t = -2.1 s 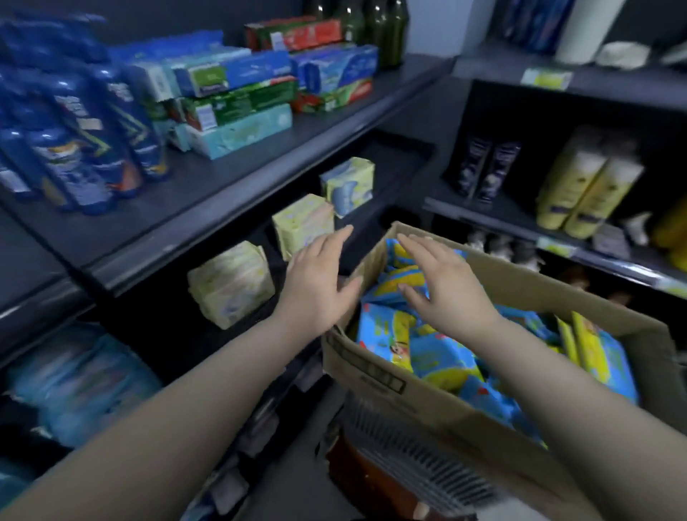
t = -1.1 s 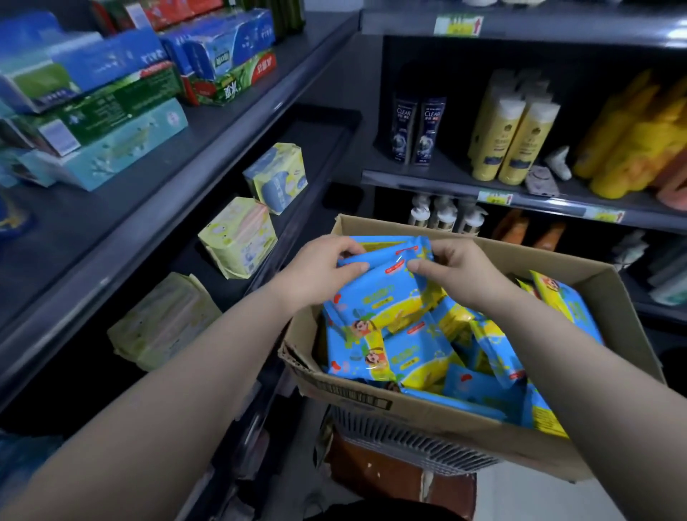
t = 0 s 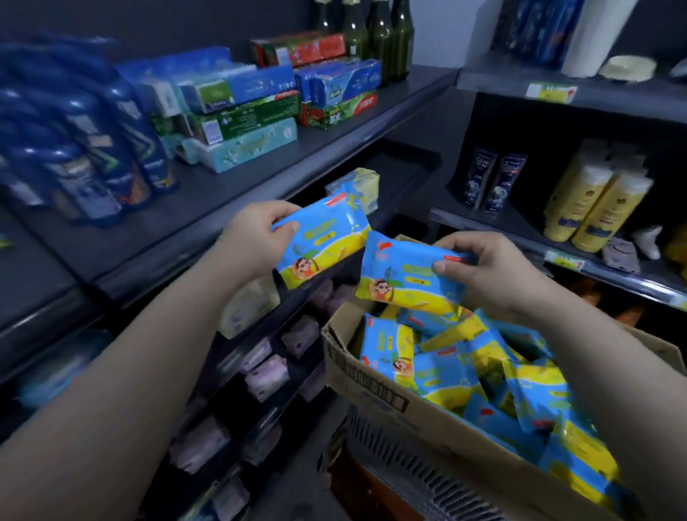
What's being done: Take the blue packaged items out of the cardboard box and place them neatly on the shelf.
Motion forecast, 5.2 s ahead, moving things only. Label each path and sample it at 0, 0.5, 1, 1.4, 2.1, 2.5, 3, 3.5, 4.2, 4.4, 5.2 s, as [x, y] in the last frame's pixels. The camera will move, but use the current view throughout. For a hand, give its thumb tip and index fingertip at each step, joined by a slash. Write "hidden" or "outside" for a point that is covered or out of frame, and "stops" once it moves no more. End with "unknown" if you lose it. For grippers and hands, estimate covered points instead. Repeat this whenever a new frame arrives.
blue and yellow wipes pack: [322, 236] [19, 275] outside outside outside outside stops
blue and yellow wipes pack: [410, 275] [210, 242] outside outside outside outside stops
blue and yellow wipes pack: hidden hidden hidden hidden hidden hidden hidden [436, 274] [435, 280] [438, 283] [407, 251]
left hand: [293, 220]/[307, 215] outside outside outside outside outside [319, 270]/[315, 228] [407, 289]/[405, 251] [409, 257]/[402, 243] [436, 265]/[426, 271] [392, 243]/[386, 239]
right hand: [433, 264]/[430, 262] [212, 230]/[204, 226] outside outside outside [47, 238]/[38, 187] [359, 279]/[358, 235] [471, 311]/[479, 268] [477, 286]/[468, 282] [484, 288]/[475, 283] [436, 277]/[451, 240]

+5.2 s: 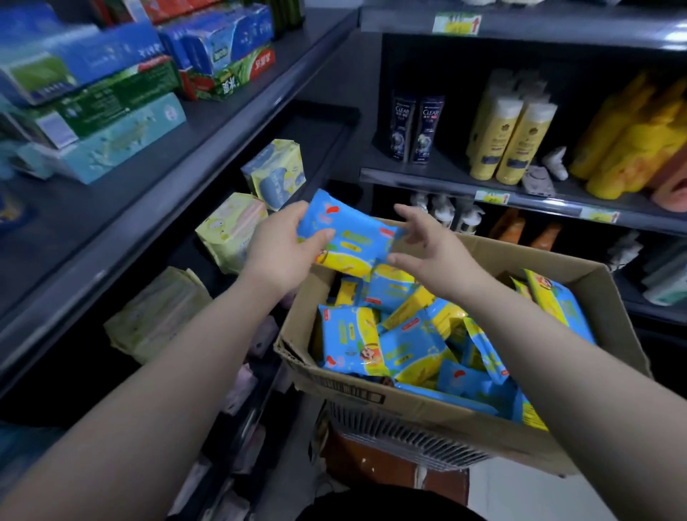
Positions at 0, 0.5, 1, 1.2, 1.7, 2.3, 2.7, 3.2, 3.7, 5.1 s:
blue and yellow wipes pack: [349, 234] [266, 249] [194, 283] [93, 314] outside outside outside outside stops
blue and yellow wipes pack: [353, 341] [353, 356] [323, 264] [250, 262] outside outside outside outside stops
blue and yellow wipes pack: [414, 348] [414, 348] [414, 348] [414, 348] [414, 348] [414, 348] [414, 348] [414, 348] [414, 348] [387, 280]
left hand: [331, 228]/[323, 225] [244, 248]/[238, 250] [169, 285]/[159, 279] [50, 326]/[29, 315] unknown
right hand: [386, 254]/[392, 209] [367, 347]/[315, 335] [329, 254]/[325, 245] [249, 246]/[238, 241] outside outside outside outside [291, 302]/[269, 247] [423, 272]/[421, 240]

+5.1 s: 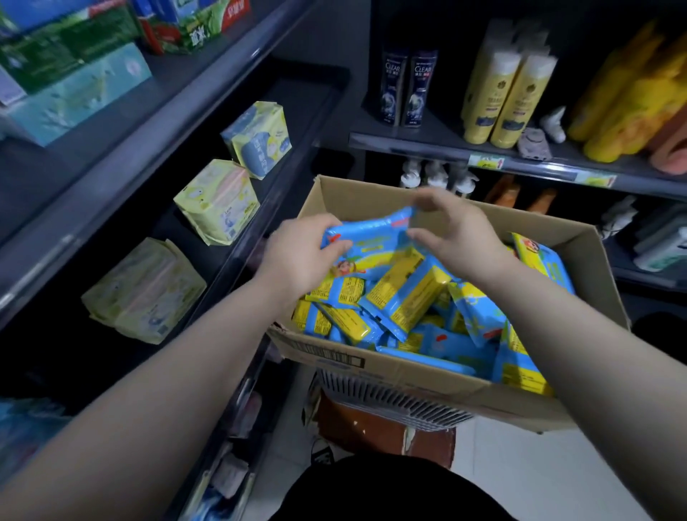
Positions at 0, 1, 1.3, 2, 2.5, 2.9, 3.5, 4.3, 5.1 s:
blue and yellow wipes pack: [370, 244] [304, 227] [266, 234] outside outside outside outside stops
blue and yellow wipes pack: [406, 292] [356, 217] [328, 230] outside outside outside outside stops
left hand: [347, 236]/[341, 234] [307, 203]/[312, 197] [285, 228]/[274, 210] outside unknown
right hand: [406, 234]/[405, 201] [393, 223]/[386, 225] [351, 248]/[346, 202] outside outside outside outside [334, 275]/[320, 226] [384, 270]/[387, 229]

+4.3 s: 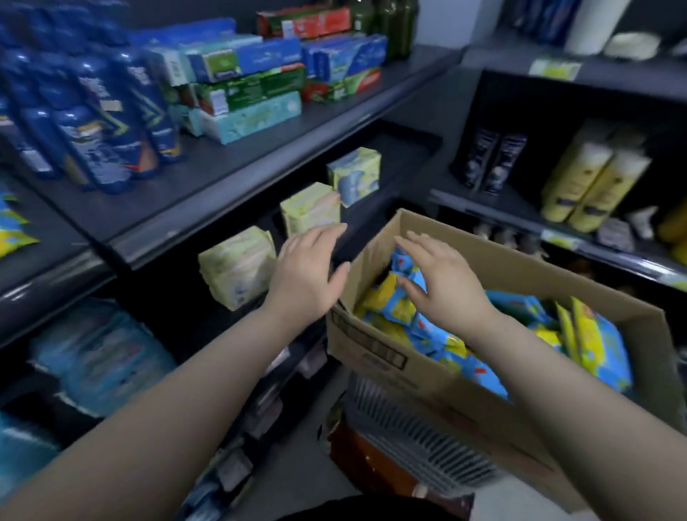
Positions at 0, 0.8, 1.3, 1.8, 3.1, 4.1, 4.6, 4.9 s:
blue and yellow wipes pack: hidden [430, 296] [437, 241] [396, 240] [146, 234] outside outside outside
blue and yellow wipes pack: hidden [442, 288] [442, 288] [434, 314] [246, 216] outside outside outside
left hand: [346, 263]/[339, 233] [401, 266]/[405, 238] [425, 240]/[419, 228] [386, 236]/[385, 227] [91, 226]/[107, 213] outside outside outside
right hand: [400, 282]/[398, 241] [438, 301]/[449, 268] [444, 255]/[442, 251] [443, 314]/[418, 294] [252, 203]/[241, 191] outside outside [60, 238]/[41, 191]

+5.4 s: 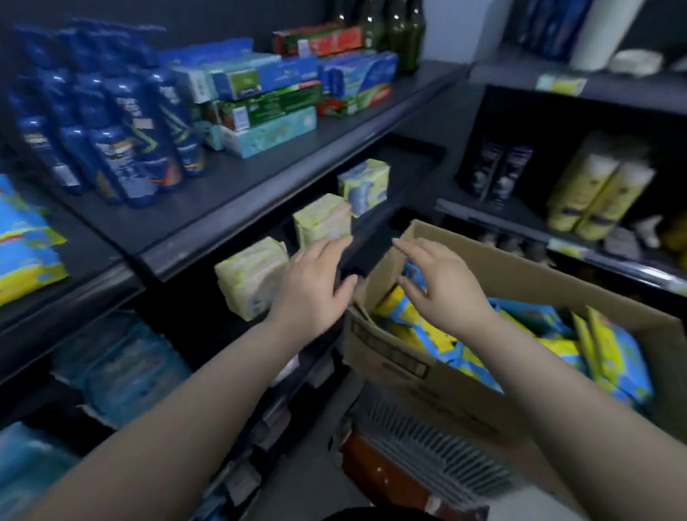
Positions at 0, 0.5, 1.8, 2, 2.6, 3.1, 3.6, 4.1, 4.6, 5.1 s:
blue and yellow wipes pack: [441, 286] [441, 286] [490, 272] [476, 270] [407, 242] [244, 263] outside outside outside outside
blue and yellow wipes pack: [619, 357] [619, 357] [588, 347] [579, 316] [456, 255] [317, 254] [78, 235] outside outside outside
left hand: [353, 275]/[345, 244] [469, 296]/[468, 266] [488, 258]/[492, 252] [478, 256]/[469, 232] [439, 247]/[449, 243] [267, 258]/[268, 248] outside outside outside [44, 286]/[10, 235]
right hand: [400, 281]/[396, 244] [545, 321]/[554, 282] [596, 350]/[609, 353] [616, 349]/[610, 332] [478, 273]/[473, 254] [328, 252]/[335, 227] [114, 230]/[119, 199] outside outside [120, 245]/[102, 188]

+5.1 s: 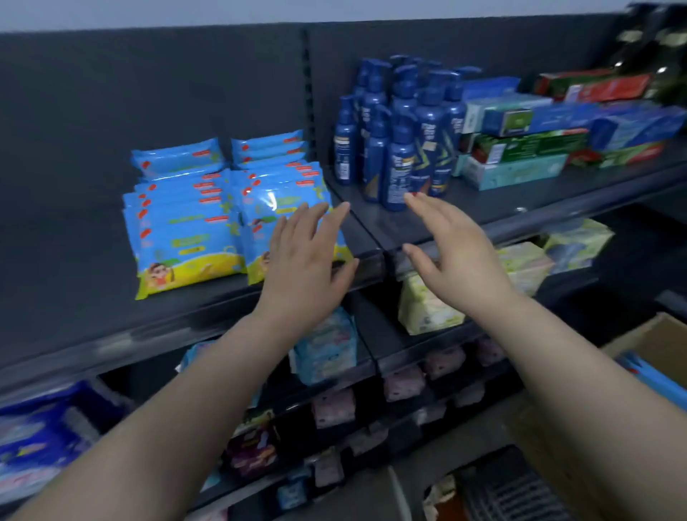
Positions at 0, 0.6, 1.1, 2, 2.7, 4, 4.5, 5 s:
blue and yellow wipes pack: hidden outside outside outside outside [370, 240] [186, 247] [189, 237]
blue and yellow wipes pack: hidden hidden hidden outside outside [482, 261] [294, 234] [285, 213]
left hand: [353, 260]/[339, 214] [644, 370]/[630, 317] outside outside outside [357, 236]/[361, 235] [149, 241]/[158, 225] [162, 239]/[131, 225]
right hand: [406, 245]/[406, 196] outside outside outside outside [499, 260]/[508, 243] [314, 230]/[314, 211] [300, 215]/[307, 187]

